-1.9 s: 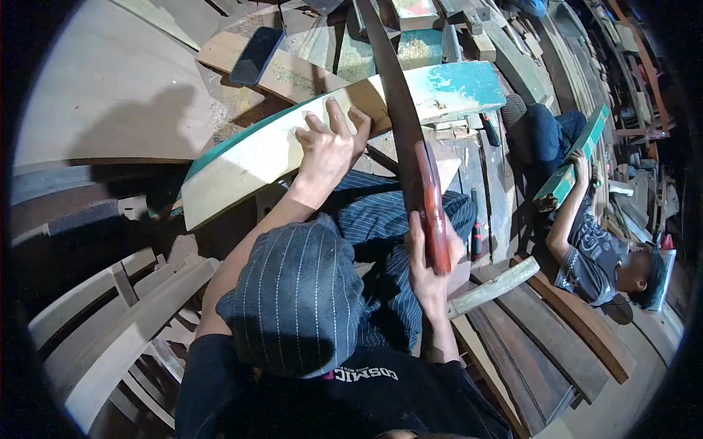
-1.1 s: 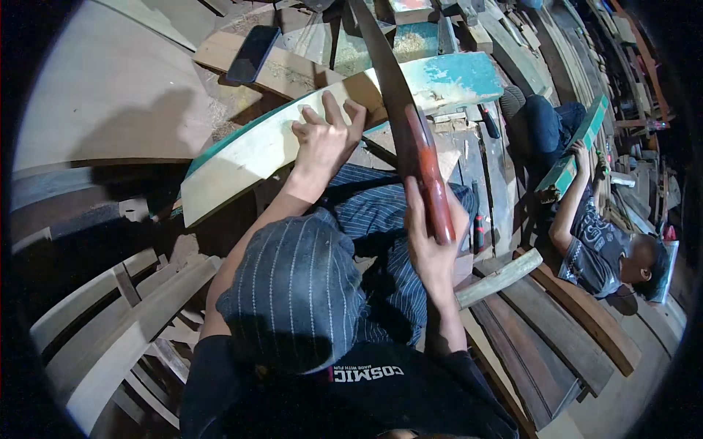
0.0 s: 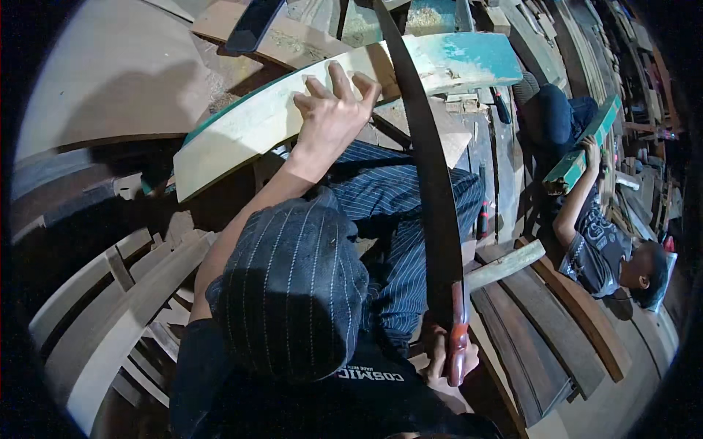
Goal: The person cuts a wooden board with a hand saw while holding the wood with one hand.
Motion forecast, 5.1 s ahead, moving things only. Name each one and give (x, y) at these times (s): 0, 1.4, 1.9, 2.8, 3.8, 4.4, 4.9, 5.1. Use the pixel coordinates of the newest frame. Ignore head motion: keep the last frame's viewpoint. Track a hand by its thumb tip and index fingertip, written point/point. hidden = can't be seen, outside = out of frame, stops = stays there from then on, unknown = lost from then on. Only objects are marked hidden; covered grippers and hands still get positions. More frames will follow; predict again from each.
hand saw with red-brown handle: (436, 198) (428, 169) (411, 168) (411, 174) (402, 161) (405, 175) (399, 130) (404, 156)
left hand: (338, 91)/(351, 71) (350, 113)/(350, 58) (356, 111)/(343, 58) (343, 111)/(343, 48) (338, 110)/(339, 49) (345, 106)/(347, 45) (340, 110)/(343, 49) (344, 109)/(349, 47)
right hand: (433, 336)/(441, 329) (435, 288)/(444, 285) (403, 295)/(414, 289) (411, 309)/(419, 300) (409, 296)/(414, 286) (403, 312)/(411, 303) (398, 232)/(405, 228) (404, 286)/(411, 280)

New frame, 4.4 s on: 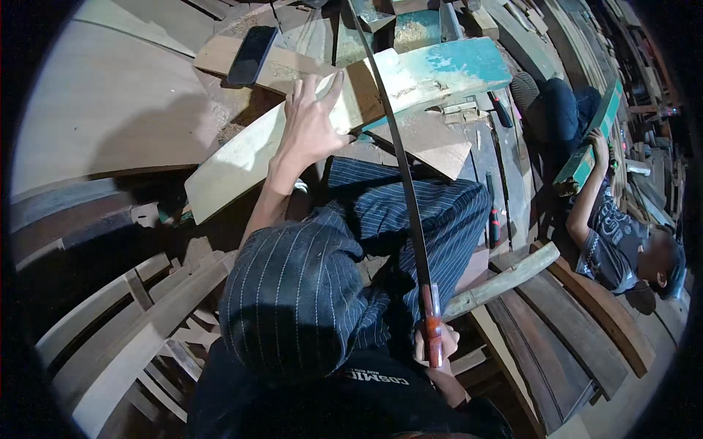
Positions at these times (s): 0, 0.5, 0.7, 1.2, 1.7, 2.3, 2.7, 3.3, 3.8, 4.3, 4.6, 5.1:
hand saw with red-brown handle: (409, 192) (396, 149) (405, 174) (397, 124) (394, 151) (395, 153) (373, 96) (389, 112) (396, 156) (388, 105) (389, 102) (380, 99)
left hand: (345, 130)/(339, 71) (341, 134)/(336, 75) (345, 133)/(341, 73) (344, 130)/(340, 75) (332, 138)/(331, 81) (333, 128)/(325, 69) (333, 132)/(335, 90) (338, 131)/(327, 73) (339, 135)/(335, 76) (345, 135)/(335, 81) (344, 131)/(327, 75) (344, 132)/(324, 75)
right hand: (414, 327)/(422, 318) (402, 248)/(409, 245) (413, 301)/(419, 295) (406, 205)/(412, 203) (406, 229)/(410, 222) (418, 284)/(424, 279) (381, 202)/(392, 205) (410, 212)/(415, 215) (409, 281)/(418, 276) (405, 209)/(416, 216) (402, 210)/(422, 198) (393, 208)/(414, 200)

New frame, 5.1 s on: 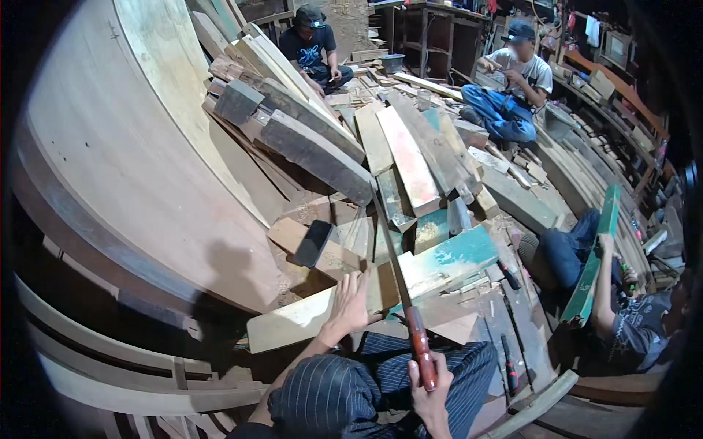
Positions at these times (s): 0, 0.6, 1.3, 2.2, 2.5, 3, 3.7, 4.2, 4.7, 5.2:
hand saw with red-brown handle: (401, 285) (407, 311) (422, 326) (432, 329) (415, 292) (426, 323) (403, 277) (411, 315) (407, 270) (405, 279)
left hand: (379, 309)/(366, 266) (380, 309)/(367, 267) (382, 315)/(372, 264) (394, 308)/(375, 262) (380, 307)/(372, 260) (385, 308)/(369, 261) (384, 309)/(368, 261) (380, 307)/(369, 262) (387, 306)/(368, 262) (387, 308)/(370, 263)
right hand: (408, 360)/(423, 355) (409, 387)/(423, 385) (421, 408)/(432, 408) (428, 422)/(440, 422) (419, 350)/(428, 351) (431, 421)/(441, 420) (415, 340)/(422, 342) (412, 400)/(420, 403) (421, 339)/(425, 344) (420, 346)/(424, 354)

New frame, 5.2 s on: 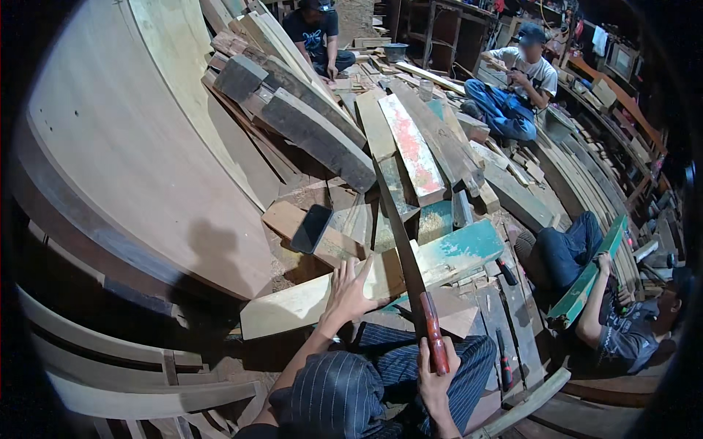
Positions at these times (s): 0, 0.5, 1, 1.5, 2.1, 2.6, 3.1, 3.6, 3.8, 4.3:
hand saw with red-brown handle: (410, 269) (415, 304) (419, 274) (416, 304) (414, 314) (418, 306) (423, 306) (408, 299) (408, 298) (419, 301)
left hand: (387, 299)/(370, 251) (383, 295)/(367, 246) (389, 297)/(371, 249) (380, 297)/(367, 250) (380, 298)/(366, 248) (367, 303)/(358, 265) (367, 299)/(361, 268) (364, 282)/(355, 259) (364, 283)/(355, 257) (378, 297)/(363, 260)
right hand: (424, 339)/(428, 347) (419, 387)/(432, 385) (435, 326)/(440, 332) (419, 380)/(428, 379) (416, 397)/(427, 394) (433, 381)/(443, 383) (430, 376)/(442, 376) (408, 367)/(421, 370) (405, 369)/(418, 371) (417, 378)/(430, 380)

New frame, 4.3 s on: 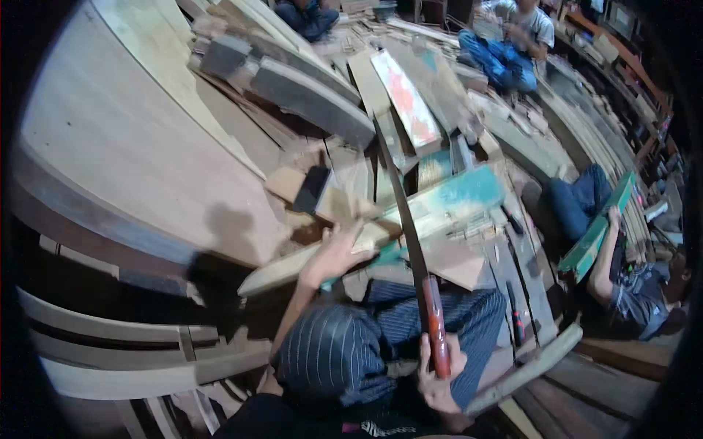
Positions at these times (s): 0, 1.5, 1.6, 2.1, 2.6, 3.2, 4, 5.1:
hand saw with red-brown handle: (415, 252) (414, 258) (412, 259) (414, 256) (407, 245) (406, 239) (405, 246) (405, 247)
right hand: (419, 334)/(432, 336) (411, 335)/(422, 338) (411, 334)/(422, 338) (413, 333)/(424, 335) (408, 337)/(437, 322) (416, 322)/(435, 307) (405, 326)/(430, 311) (401, 321)/(414, 319)

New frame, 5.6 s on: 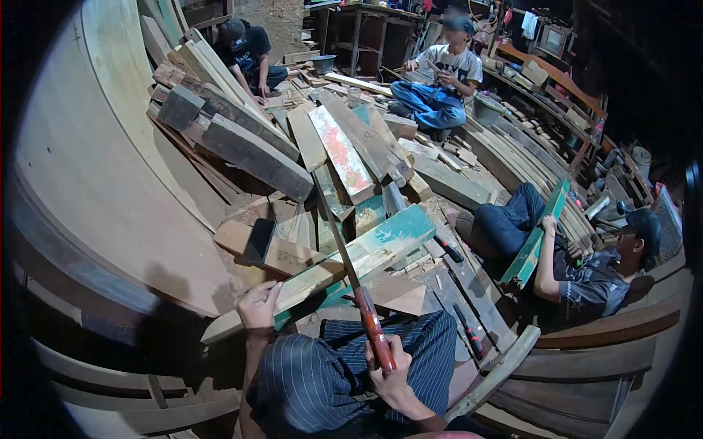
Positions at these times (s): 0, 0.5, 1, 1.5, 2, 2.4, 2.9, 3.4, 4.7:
left hand: (280, 283)/(277, 280) (302, 303)/(289, 272) (306, 298)/(300, 258) (305, 294)/(303, 265) (301, 300)/(305, 253) (298, 302)/(300, 256) (297, 307)/(300, 259) (301, 305)/(302, 259) (294, 291)/(288, 254)
right hand: (364, 345)/(376, 338) (364, 343)/(371, 337) (373, 333)/(379, 325) (366, 325)/(375, 318) (369, 326)/(379, 323) (364, 337)/(374, 335) (366, 338)/(377, 334) (368, 338)/(379, 336) (344, 340)/(356, 333)

